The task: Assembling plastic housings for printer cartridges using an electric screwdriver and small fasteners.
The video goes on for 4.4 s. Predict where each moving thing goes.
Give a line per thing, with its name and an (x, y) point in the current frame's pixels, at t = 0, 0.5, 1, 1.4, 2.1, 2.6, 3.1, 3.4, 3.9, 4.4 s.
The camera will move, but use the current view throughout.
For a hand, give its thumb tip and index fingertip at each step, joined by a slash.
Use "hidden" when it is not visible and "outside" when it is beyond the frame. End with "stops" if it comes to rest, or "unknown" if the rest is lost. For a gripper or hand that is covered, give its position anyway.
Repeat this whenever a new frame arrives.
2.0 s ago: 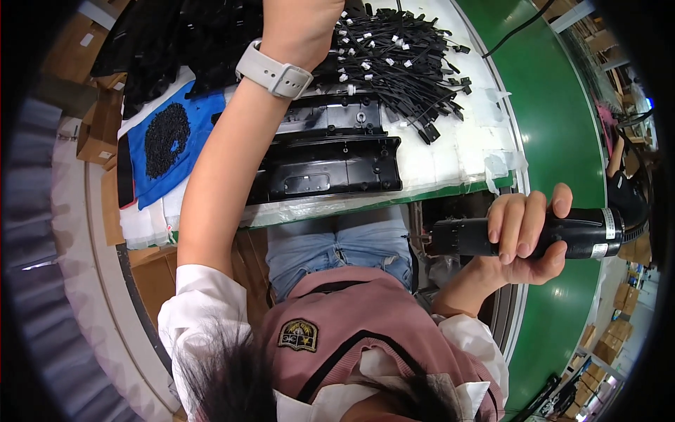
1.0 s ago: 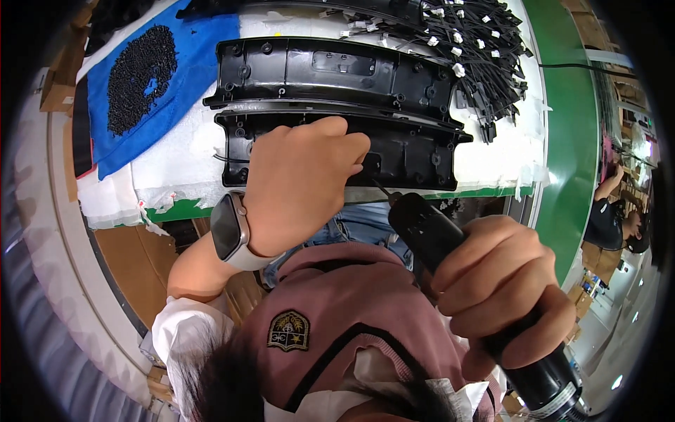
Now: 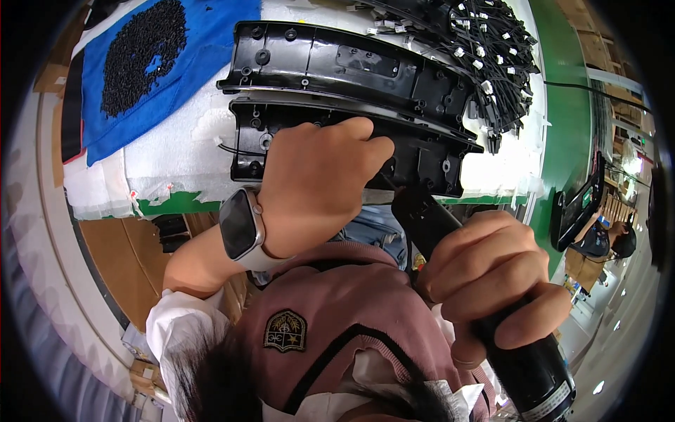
black electric screwdriver: (487, 295) (483, 301) (528, 317) (531, 310) (564, 292) (552, 314) (535, 332) (522, 333) (502, 316) (479, 304)
black cable with white connector: (241, 152) (244, 150) (286, 165) stops
left hand: (363, 161)/(357, 163) (357, 162)/(358, 165) (146, 47)/(134, 50) (132, 39)/(125, 45) (213, 84)/(246, 86) (326, 125)/(349, 144) (341, 132)/(360, 148) (342, 163)/(361, 152) (313, 153)/(319, 140) (323, 150)/(325, 136)
right hand: (445, 364)/(504, 327) (419, 340)/(475, 305) (496, 359)/(545, 321) (482, 342)/(545, 317) (581, 381)/(628, 316) (551, 410)/(605, 364) (517, 418)/(575, 389) (513, 418)/(567, 387) (484, 378)/(527, 340) (457, 371)/(503, 327)

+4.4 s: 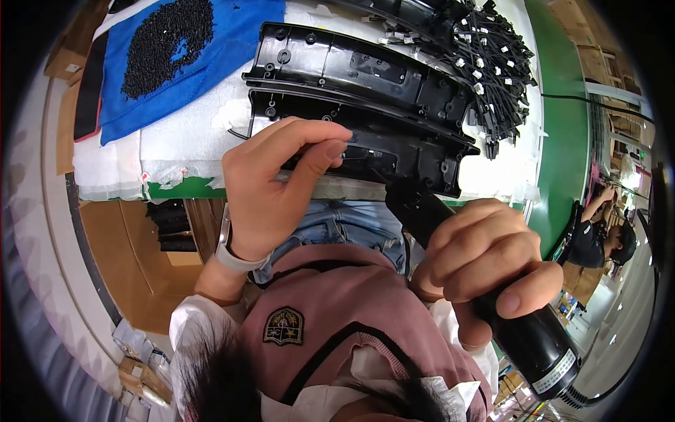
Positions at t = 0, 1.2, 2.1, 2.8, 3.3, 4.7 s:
black electric screwdriver: (482, 283) (516, 294) (545, 273) (550, 284) (530, 309) (600, 220)
black cable with white connector: hidden hidden hidden hidden (557, 109) (446, 63)
left hand: (337, 142)/(339, 130) (212, 28)/(220, 33) (401, 210)/(399, 203) (528, 172)/(526, 154) (518, 114)/(517, 109) (364, 70)/(358, 60)
right hand: (462, 353)/(506, 302) (488, 351)/(533, 311) (566, 317)/(580, 284) (562, 312)/(574, 285) (537, 331)/(547, 312) (623, 289)/(638, 227)

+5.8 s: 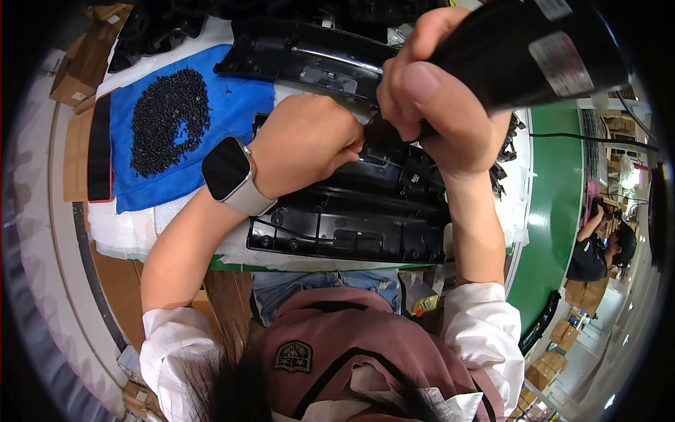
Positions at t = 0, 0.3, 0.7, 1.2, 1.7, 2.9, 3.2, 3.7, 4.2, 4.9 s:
black electric screwdriver: (485, 74) (482, 67) (557, 116) (563, 132) (579, 156) (544, 153) (541, 104) (484, 61) (427, 48) (513, 135)
pair of black plastic housings: (350, 195) (350, 195) (350, 195) (350, 195) (350, 195) (350, 195) (350, 195) (353, 198) (356, 198) (378, 235)
black cable with white connector: (304, 235) (304, 235) (304, 235) (304, 235) (304, 235) (304, 235) (304, 235) (304, 235) (304, 235) (355, 270)
black cable with white connector: (392, 166) (391, 165) (390, 165) (390, 165) (390, 165) (390, 165) (390, 165) (390, 165) (390, 165) (423, 208)
left hand: (351, 154)/(343, 148) (347, 151)/(344, 146) (175, 100)/(161, 95) (163, 108)/(151, 114) (185, 112)/(178, 109) (329, 199)/(324, 183) (345, 211)/(337, 145) (335, 206)/(326, 182) (334, 203)/(325, 183) (341, 231)/(348, 214)
right hand: (407, 78)/(415, 45) (390, 72)/(401, 47) (583, 145)/(547, 41) (581, 170)/(546, 43) (625, 220)/(608, 92) unknown

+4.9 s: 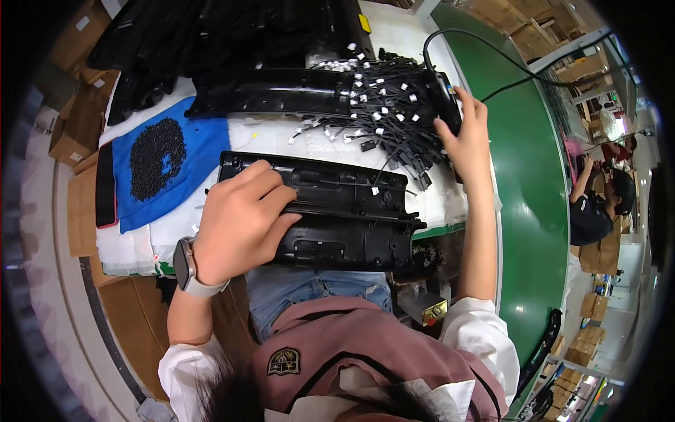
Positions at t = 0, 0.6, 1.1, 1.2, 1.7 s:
black electric screwdriver: (447, 111) (458, 118) stops
pair of black plastic housings: (316, 213) (353, 246) (352, 243) (343, 231) (73, 216)
black cable with white connector: (301, 245) (329, 275) (325, 278) (317, 270) hidden
black cable with white connector: (350, 183) (383, 208) (386, 204) (391, 194) hidden
black cable with white connector: hidden (401, 118) (433, 151) (434, 159) (392, 192)
left hand: (288, 217)/(287, 200) (303, 249)/(301, 230) (291, 236)/(289, 217) (277, 232)/(273, 212) (78, 278)/(78, 250)
right hand: (441, 118)/(455, 88) (393, 106)/(386, 93) (405, 132)/(402, 109) (401, 156)/(394, 131) (396, 150)/(376, 117)

